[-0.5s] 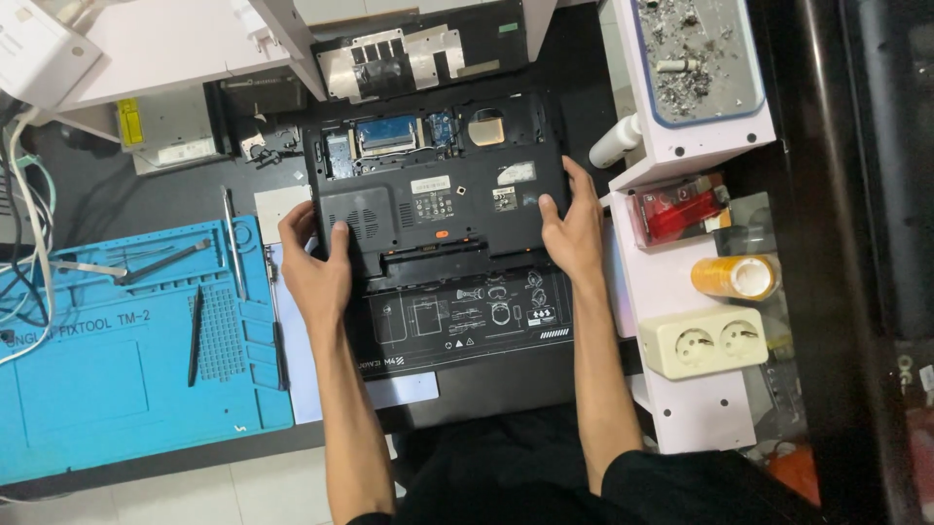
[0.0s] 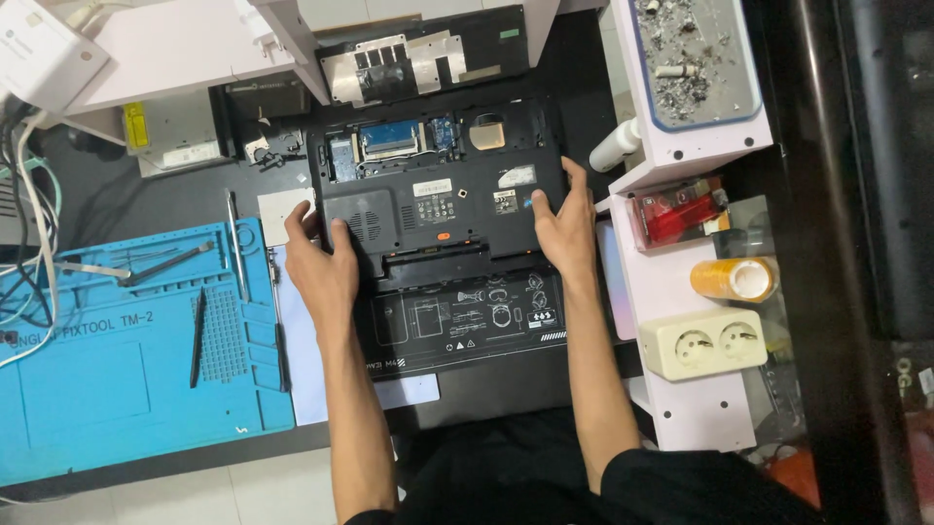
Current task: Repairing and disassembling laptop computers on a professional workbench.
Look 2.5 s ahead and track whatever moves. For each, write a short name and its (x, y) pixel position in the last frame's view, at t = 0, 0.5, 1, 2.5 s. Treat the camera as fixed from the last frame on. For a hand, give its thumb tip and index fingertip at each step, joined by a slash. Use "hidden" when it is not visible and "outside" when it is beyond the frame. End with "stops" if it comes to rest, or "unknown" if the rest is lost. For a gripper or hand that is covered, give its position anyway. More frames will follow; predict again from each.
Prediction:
black laptop: (441, 188) (437, 190) (436, 182) (459, 225)
left hand: (340, 223)/(308, 203) (338, 216)/(296, 201) (326, 214)/(290, 199) (315, 231)/(291, 203)
right hand: (539, 194)/(566, 159) (532, 193)/(566, 159) (544, 184)/(579, 149) (682, 253)/(644, 236)

